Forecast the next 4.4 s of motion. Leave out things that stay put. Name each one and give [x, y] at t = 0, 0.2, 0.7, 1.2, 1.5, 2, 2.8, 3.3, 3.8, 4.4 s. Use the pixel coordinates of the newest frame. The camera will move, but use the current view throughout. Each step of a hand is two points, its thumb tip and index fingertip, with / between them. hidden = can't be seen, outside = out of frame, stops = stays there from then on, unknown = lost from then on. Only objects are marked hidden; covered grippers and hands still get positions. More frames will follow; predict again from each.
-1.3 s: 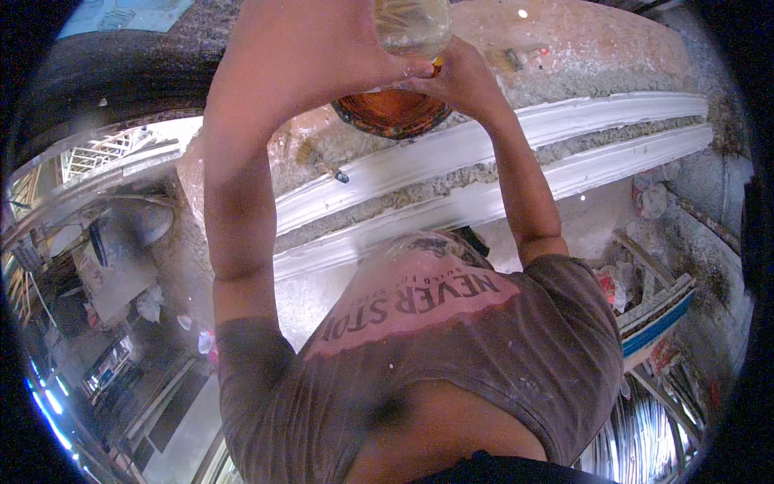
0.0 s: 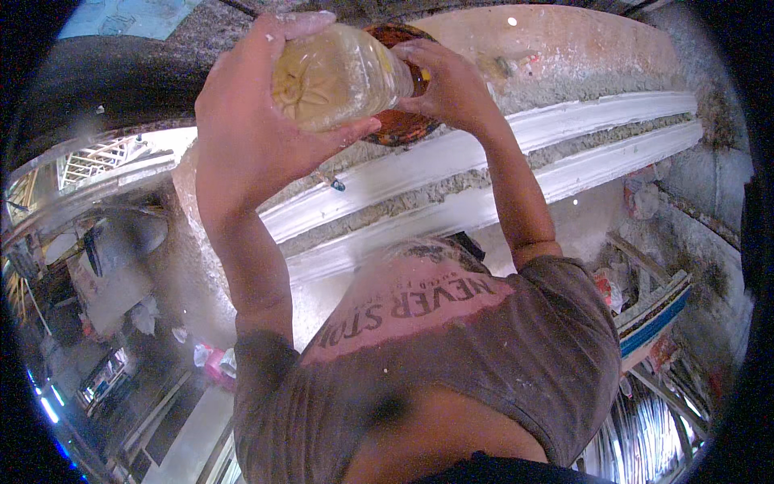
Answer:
clear plastic bottle of yellowish oil: [342, 79] [350, 90] [348, 80] [301, 100] [309, 120] [334, 145] [313, 183] [366, 228] [560, 308] [569, 405]
yellow bottle cap: [424, 74] [424, 72] [423, 68] [463, 51] [441, 57] [409, 90] [387, 134] [476, 223] [611, 318] [574, 402]
left hand: [358, 100]/[314, 10] [363, 117]/[330, 24] [359, 129]/[342, 39] [260, 137]/[192, 102] [234, 164]/[226, 150] [252, 190]/[266, 171] [239, 243]/[235, 214] [272, 255]/[259, 212] [495, 242]/[525, 240] [615, 290]/[608, 286]
right hand: [401, 93]/[395, 50] [400, 90]/[396, 47] [398, 91]/[394, 50] [461, 45]/[449, 24] [445, 60]/[434, 42] [418, 99]/[408, 73] [383, 120]/[409, 144] [483, 212]/[486, 224] [556, 375]/[599, 358] [559, 399]/[568, 418]

